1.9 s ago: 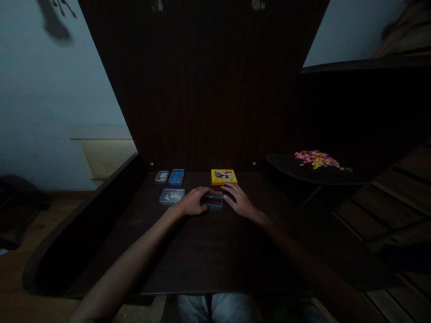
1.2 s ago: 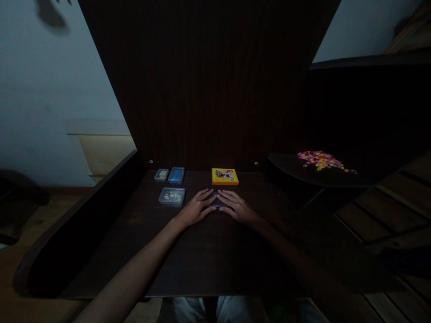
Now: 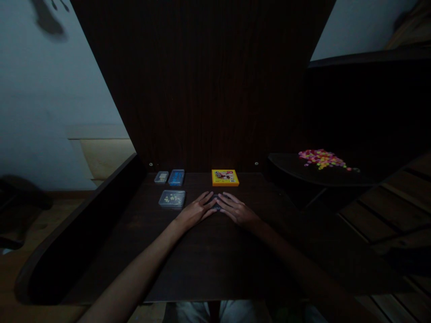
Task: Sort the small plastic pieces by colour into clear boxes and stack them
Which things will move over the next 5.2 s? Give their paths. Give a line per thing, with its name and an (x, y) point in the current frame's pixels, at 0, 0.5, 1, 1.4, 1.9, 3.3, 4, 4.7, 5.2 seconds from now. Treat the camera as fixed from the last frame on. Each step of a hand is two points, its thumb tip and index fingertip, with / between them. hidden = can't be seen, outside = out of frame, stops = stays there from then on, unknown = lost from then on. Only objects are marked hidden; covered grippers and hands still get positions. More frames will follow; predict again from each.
clear box with dark pieces: (216, 203) (216, 202) (216, 202) (217, 201) (217, 202) (219, 202) (224, 182) (223, 172) (224, 171)
clear box with pale yellow pieces: (172, 198) (172, 198) (172, 198) (172, 198) (172, 198) (172, 198) (178, 199) (183, 199) (186, 199)
right hand: (222, 211)/(215, 201) (222, 211)/(214, 201) (222, 211)/(215, 200) (220, 211)/(214, 199) (220, 211)/(214, 199) (220, 213)/(217, 196) (227, 188)/(226, 176) (228, 177)/(225, 170) (228, 177)/(228, 165)

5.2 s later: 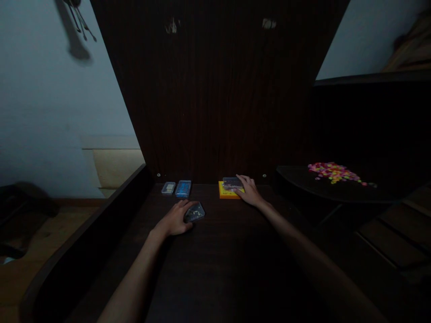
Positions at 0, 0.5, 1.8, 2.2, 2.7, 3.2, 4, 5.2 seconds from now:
clear box with pale yellow pieces: (193, 212) (216, 220) (232, 180) stops
clear box with blue pieces: (183, 188) (183, 188) (183, 188) (183, 188) (183, 187) (187, 188) (191, 192) (192, 192)
left hand: (189, 223)/(197, 202) (210, 230)/(214, 211) (203, 212)/(204, 197) (197, 204)/(196, 191) (194, 201)/(191, 187) (191, 196)/(186, 190) (192, 198)/(188, 194) (193, 198)/(189, 194)
right hand: (235, 189)/(235, 176) (222, 230)/(217, 209) (234, 185)/(230, 177) (234, 187)/(231, 177) (233, 186)/(230, 176) (242, 193)/(244, 172) (223, 189)/(225, 177) (225, 187)/(225, 178)

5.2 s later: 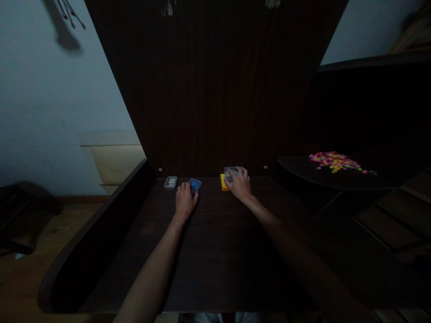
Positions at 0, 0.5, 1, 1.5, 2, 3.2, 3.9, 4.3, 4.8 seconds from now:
clear box with blue pieces: (194, 186) (195, 186) (202, 189) (213, 201) (223, 209) (234, 168) stops
small clear box with white pieces: (170, 182) (170, 182) (170, 182) (170, 182) (170, 182) (171, 181) (171, 181) (175, 183) (200, 186)
left hand: (196, 192)/(191, 188) (196, 192)/(192, 188) (202, 197)/(199, 193) (213, 209)/(211, 195) (223, 217)/(223, 202) (184, 190)/(178, 181) (177, 187)/(171, 181) (177, 188)/(173, 183) (200, 193)/(196, 184)
right hand: (226, 179)/(226, 171) (228, 181)/(234, 167) (234, 181)/(240, 167) (237, 188)/(239, 179) (227, 216)/(223, 202) (238, 173)/(235, 167) (236, 175)/(234, 166) (236, 179)/(236, 162) (228, 194)/(224, 179)

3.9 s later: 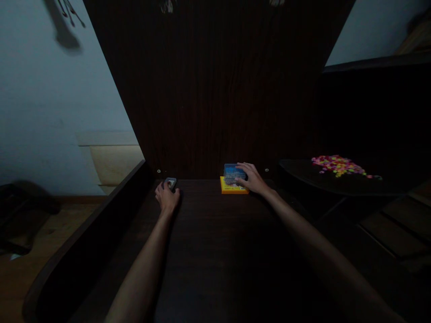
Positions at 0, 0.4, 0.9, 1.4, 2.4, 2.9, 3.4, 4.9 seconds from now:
small clear box with white pieces: (170, 183) (174, 185) (199, 189) (215, 197) (236, 164) stops
left hand: (176, 189)/(170, 183) (176, 190)/(172, 185) (199, 196)/(195, 187) (215, 203)/(210, 189) (206, 200)/(208, 190) (206, 200)/(209, 191) (206, 201)/(209, 194) (213, 228)/(214, 208)
right hand: (236, 178)/(234, 168) (237, 182)/(237, 165) (228, 197)/(224, 182) (219, 202)/(209, 196) (237, 168)/(230, 163) (236, 168)/(230, 163) (248, 173)/(242, 159) (228, 227)/(223, 210)

